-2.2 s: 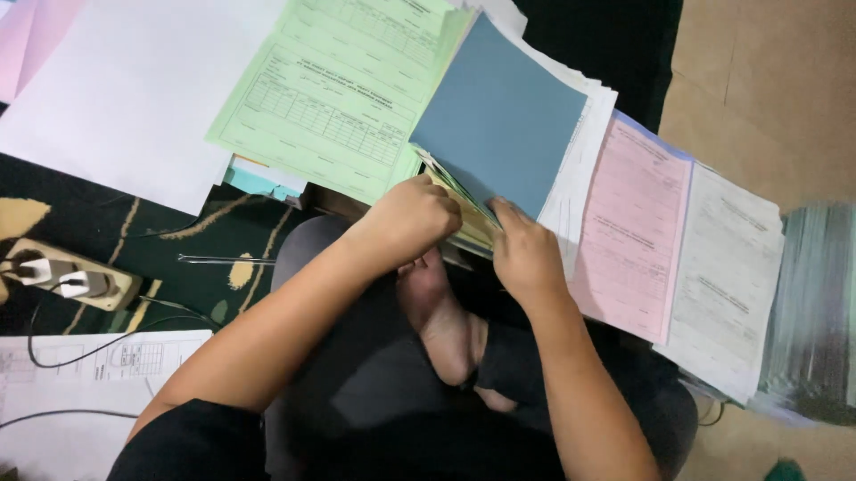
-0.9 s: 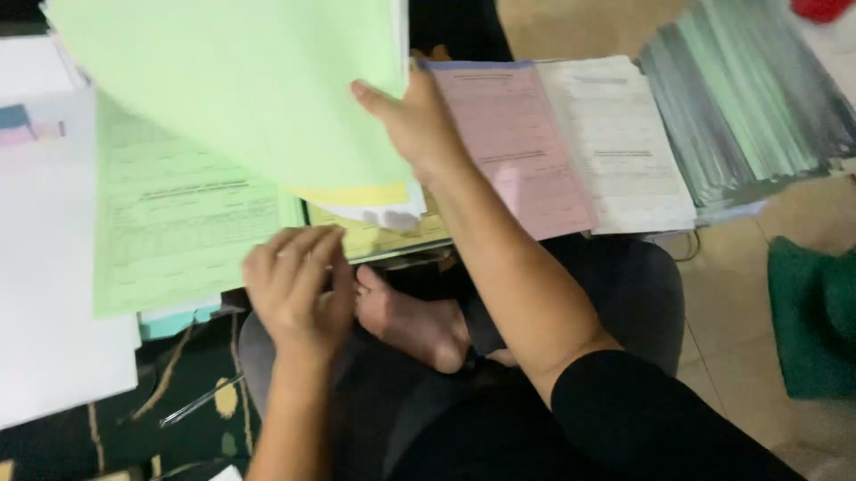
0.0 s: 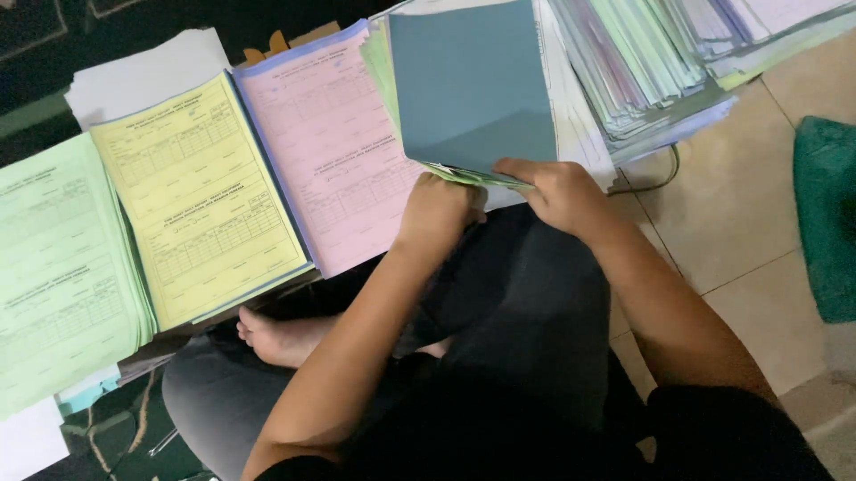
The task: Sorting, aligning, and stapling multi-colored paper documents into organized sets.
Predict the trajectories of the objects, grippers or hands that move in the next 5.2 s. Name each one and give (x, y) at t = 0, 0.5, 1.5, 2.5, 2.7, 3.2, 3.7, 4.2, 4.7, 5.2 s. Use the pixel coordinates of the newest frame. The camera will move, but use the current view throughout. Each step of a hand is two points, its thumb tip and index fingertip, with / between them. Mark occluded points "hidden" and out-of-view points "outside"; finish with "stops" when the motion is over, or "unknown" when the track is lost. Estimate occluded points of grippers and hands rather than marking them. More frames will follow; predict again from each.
bundle of multi-colored paper forms: (475, 94) (461, 72) (332, 103) (110, 122) outside outside (154, 143) (296, 169) stops
blue cover sheet: (472, 87) (485, 42) hidden hidden outside (3, 265) hidden hidden hidden hidden
left hand: (479, 213)/(474, 201) (379, 226)/(365, 212) (236, 255)/(216, 248) (87, 367)/(56, 349) (84, 392)/(53, 364) outside (43, 285)/(78, 249) (192, 235)/(182, 213) (205, 224)/(194, 202) (206, 224)/(197, 204)
right hand: (520, 181)/(501, 165) (531, 124)/(526, 100) (400, 134)/(417, 127) (163, 135)/(175, 123) outside (96, 320)/(93, 307) (321, 101)/(309, 73) (384, 135)/(392, 115) (382, 143)/(393, 123) (388, 138)/(395, 118)

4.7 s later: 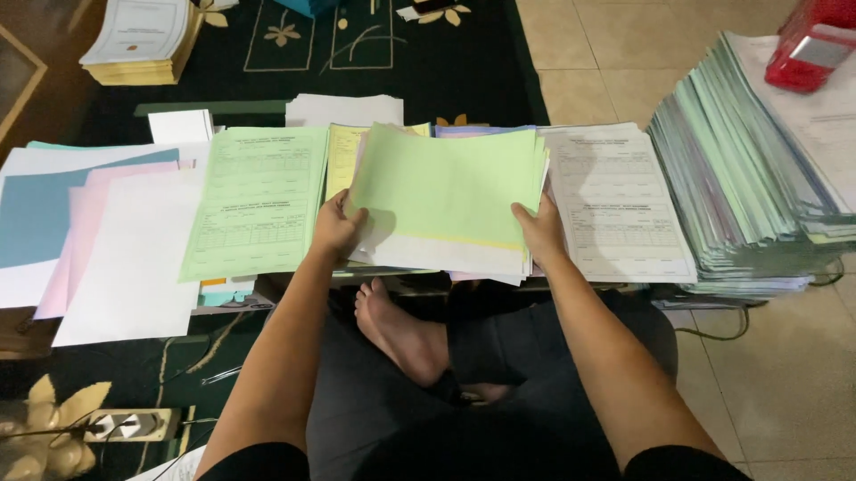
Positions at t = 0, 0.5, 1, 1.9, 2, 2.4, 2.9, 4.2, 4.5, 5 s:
bundle of multi-colored paper forms: (448, 200) (447, 201) (448, 204) (450, 202) (451, 202) (453, 200) (443, 200) (446, 202) (458, 217) (477, 149)
left hand: (362, 213)/(360, 197) (364, 213)/(361, 199) (362, 214)/(359, 198) (363, 216)/(362, 199) (366, 214)/(365, 198) (364, 211)/(362, 192) (354, 220)/(349, 198) (365, 195)/(357, 204) (376, 208)/(369, 201) (384, 169)/(357, 148)
right hand: (513, 206)/(524, 196) (519, 204)/(527, 193) (520, 205)/(528, 196) (523, 206)/(530, 201) (523, 204)/(529, 199) (523, 205)/(530, 198) (514, 206)/(514, 193) (517, 192)/(526, 182) (524, 206)/(531, 193) (539, 166)/(564, 166)

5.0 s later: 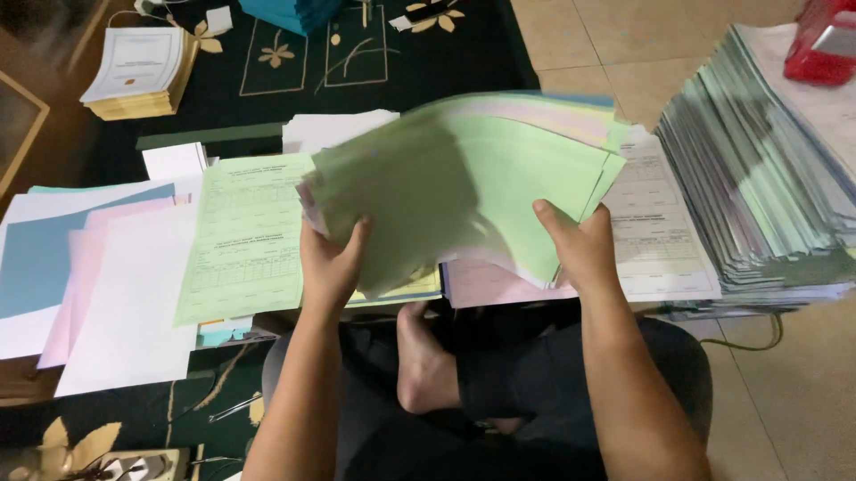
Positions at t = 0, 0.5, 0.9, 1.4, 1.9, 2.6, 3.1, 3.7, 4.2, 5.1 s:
bundle of multi-colored paper forms: (461, 190) (451, 201) (442, 229) (445, 221) (435, 228) (453, 237) (455, 219) (462, 196) (469, 210) (469, 216)
left hand: (365, 219)/(335, 198) (399, 233)/(412, 193) (374, 269)/(347, 251) (374, 262)/(373, 230) (376, 255)/(331, 237) (368, 260)/(336, 238) (370, 257)/(370, 224) (394, 240)/(377, 223) (370, 249)/(347, 230) (379, 231)/(348, 205)
right hand: (528, 202)/(556, 197) (500, 224)/(494, 198) (544, 244)/(553, 241) (522, 248)/(516, 216) (518, 252)/(542, 228) (541, 245)/(553, 219) (521, 236)/(517, 212) (510, 227)/(537, 201) (550, 243)/(563, 207) (549, 227)/(561, 204)

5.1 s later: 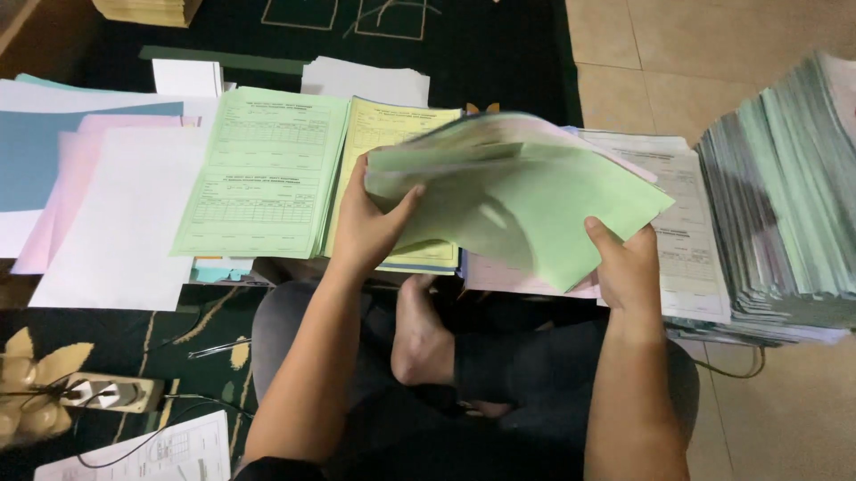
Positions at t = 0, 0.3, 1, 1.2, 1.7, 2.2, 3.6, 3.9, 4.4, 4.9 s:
bundle of multi-colored paper forms: (515, 194) (510, 189) (504, 204) (489, 211) (504, 196) (479, 198) (500, 214) (498, 212) (540, 241) (516, 212)
left hand: (425, 189)/(396, 155) (418, 211)/(404, 193) (427, 215)/(404, 190) (410, 213)/(402, 196) (417, 204)/(381, 154) (427, 228)/(446, 193) (404, 219)/(381, 201) (414, 216)/(428, 193) (406, 228)/(424, 195) (419, 229)/(400, 207)
right hand: (589, 222)/(605, 202) (553, 228)/(580, 217) (584, 235)/(597, 219) (546, 237)/(564, 217) (595, 234)/(604, 207) (515, 225)/(516, 210) (569, 234)/(599, 221) (550, 242)/(556, 228) (624, 253)/(715, 224) (588, 246)/(629, 214)

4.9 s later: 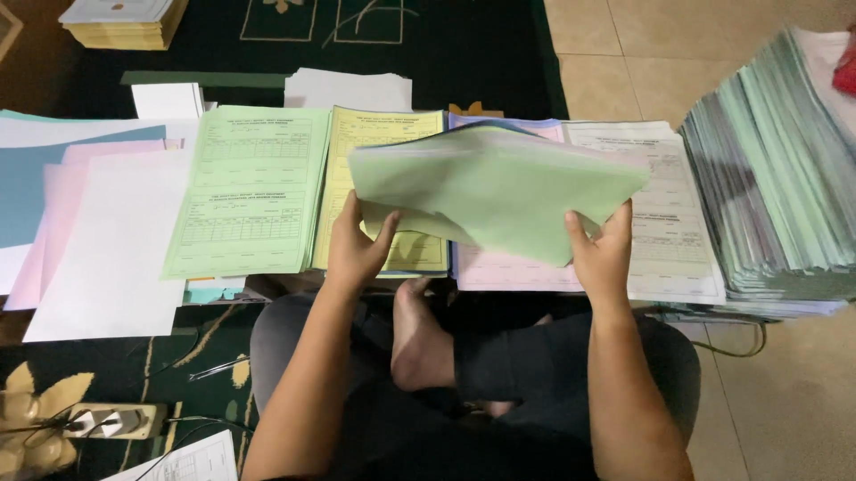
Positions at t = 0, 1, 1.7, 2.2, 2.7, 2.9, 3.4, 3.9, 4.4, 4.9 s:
bundle of multi-colored paper forms: (495, 190) (492, 168) (468, 238) (481, 238) (727, 258) outside outside outside outside outside
blue cover sheet: hidden hidden (468, 238) (482, 244) (707, 258) outside outside outside outside outside
red stapler-like stamping machine: (845, 69) (845, 69) (845, 69) (845, 69) (845, 69) hidden hidden hidden (577, 149) (591, 160)
left hand: (402, 215)/(382, 195) (396, 190)/(395, 162) (367, 225)/(389, 205) (415, 265)/(398, 255) (612, 206)/(605, 193) (786, 39)/(798, 23) unknown
right hand: (569, 217)/(606, 181) (573, 206)/(583, 170) (560, 252)/(567, 219) (580, 277)/(587, 259) (790, 371)/(780, 351) outside outside outside outside outside

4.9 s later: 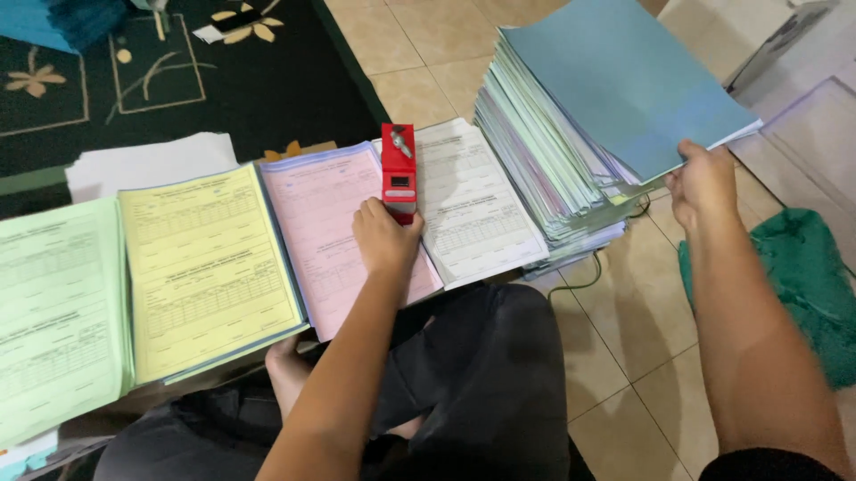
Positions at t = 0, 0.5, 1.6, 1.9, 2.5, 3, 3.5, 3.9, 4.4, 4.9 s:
bundle of multi-colored paper forms: (622, 87) (619, 89) (609, 105) stops
blue cover sheet: (622, 83) (617, 84) (626, 70) (670, 87) (662, 101) (704, 87) (389, 252) (337, 274) (397, 258) (495, 220)
red stapler-like stamping machine: (399, 171) (399, 171) (395, 173) (390, 175) (616, 33) (623, 76) (623, 76) (623, 76) (623, 76) hidden
left hand: (414, 215)/(389, 210) (417, 215)/(390, 211) (414, 217)/(379, 206) (408, 210)/(381, 215) (620, 67)/(580, 56) (494, 325)/(495, 316) (323, 312)/(312, 305) (313, 297)/(303, 284) (258, 290)/(320, 304) (471, 318)/(449, 310)
right hand: (684, 146)/(688, 128) (660, 147)/(675, 145) (658, 115)/(666, 130) (680, 129)/(675, 152) (669, 126)/(658, 158) (691, 139)/(688, 144) (381, 328)/(388, 318) (354, 393)/(352, 316) (453, 295)/(470, 320) (548, 287)/(521, 265)

